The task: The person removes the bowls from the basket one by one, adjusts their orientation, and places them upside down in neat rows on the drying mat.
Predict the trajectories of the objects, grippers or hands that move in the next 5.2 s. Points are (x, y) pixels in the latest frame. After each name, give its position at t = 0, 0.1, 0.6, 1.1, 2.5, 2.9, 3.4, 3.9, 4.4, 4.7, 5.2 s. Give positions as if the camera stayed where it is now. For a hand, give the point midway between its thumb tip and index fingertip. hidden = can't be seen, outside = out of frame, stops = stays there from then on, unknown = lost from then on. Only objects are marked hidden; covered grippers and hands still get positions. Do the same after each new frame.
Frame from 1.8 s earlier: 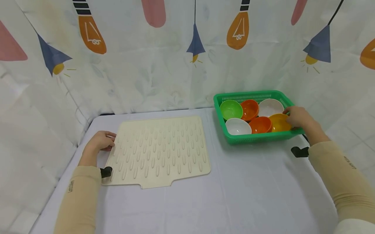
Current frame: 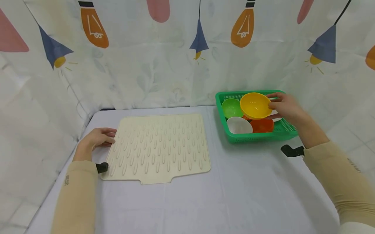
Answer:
yellow bowl: (256, 106) (252, 107) (228, 110) (205, 118) (192, 134) (191, 134) (190, 134) (188, 134) (188, 133) (186, 132) (186, 128)
left hand: (108, 137) (108, 137) (108, 137) (108, 137) (131, 120) (153, 123) (171, 129) (172, 130) (171, 128) (170, 127) (173, 132)
right hand: (263, 100) (258, 101) (233, 106) (210, 113) (196, 130) (196, 129) (194, 130) (194, 129) (192, 125) stops

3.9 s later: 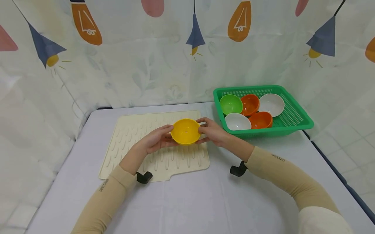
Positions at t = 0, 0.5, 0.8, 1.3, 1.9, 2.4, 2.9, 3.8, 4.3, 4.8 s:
yellow bowl: (186, 132) (185, 131) (183, 130) (183, 126) (184, 131) (187, 133) (188, 132) (183, 129) (180, 127) (166, 126)
left hand: (169, 128) (169, 126) (167, 126) (170, 131) (174, 139) (178, 141) (180, 136) (176, 132) (172, 129) (156, 128)
right hand: (191, 127) (190, 122) (191, 120) (191, 120) (190, 119) (186, 127) (188, 123) (184, 126) (177, 128) (161, 127)

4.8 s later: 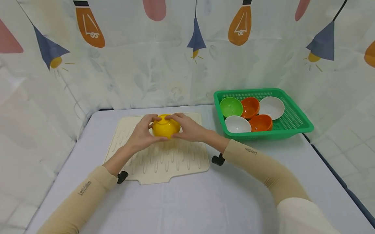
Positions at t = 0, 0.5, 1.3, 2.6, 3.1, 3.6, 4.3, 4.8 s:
yellow bowl: (166, 127) (148, 126) (133, 125) stops
left hand: (157, 130) (138, 128) (123, 126) (125, 124) (120, 122) (108, 129) (107, 137) (106, 137)
right hand: (161, 129) (142, 127) (128, 124) (162, 125) (182, 127) (208, 115) (248, 101) (263, 106)

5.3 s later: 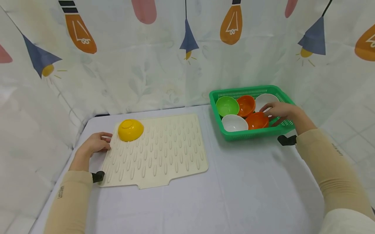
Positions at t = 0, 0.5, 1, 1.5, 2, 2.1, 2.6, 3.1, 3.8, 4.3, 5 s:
orange bowl: (258, 121) (261, 120) (261, 109) (240, 104) (215, 107) (210, 108) (190, 123) (184, 131) (183, 132) (181, 134) (180, 133)
left hand: (103, 143) (102, 143) (102, 143) (102, 144) (102, 144) (102, 144) (102, 144) (102, 145) (125, 131) (161, 126) (165, 127)
right hand: (258, 113) (263, 111) (264, 99) (243, 95) (219, 101) (215, 103) (195, 117) (189, 125) (188, 126) (185, 128) (185, 128)

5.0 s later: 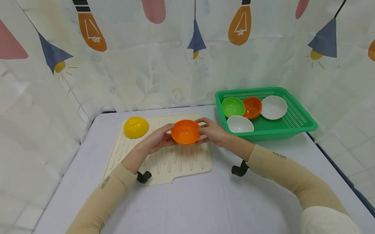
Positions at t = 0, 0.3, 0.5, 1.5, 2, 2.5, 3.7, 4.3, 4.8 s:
left hand: (171, 126) (169, 126) (168, 125) (172, 133) (175, 142) (179, 144) (181, 141) (176, 137) (173, 135)
right hand: (191, 127) (190, 127) (190, 127) (190, 124) (189, 125) (188, 129) (189, 128) (186, 130) (181, 130)

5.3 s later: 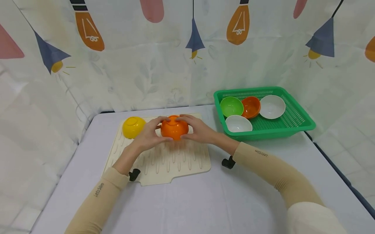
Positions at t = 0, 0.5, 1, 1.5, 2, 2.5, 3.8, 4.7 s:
orange bowl: (175, 128) (168, 124) (163, 122) (162, 124) stops
left hand: (165, 130) (158, 126) (153, 124) (152, 126) (152, 126) (147, 123) (108, 133) (106, 141)
right hand: (171, 129) (164, 125) (157, 123) (156, 125) (157, 120) (162, 123) (231, 98) (243, 119)

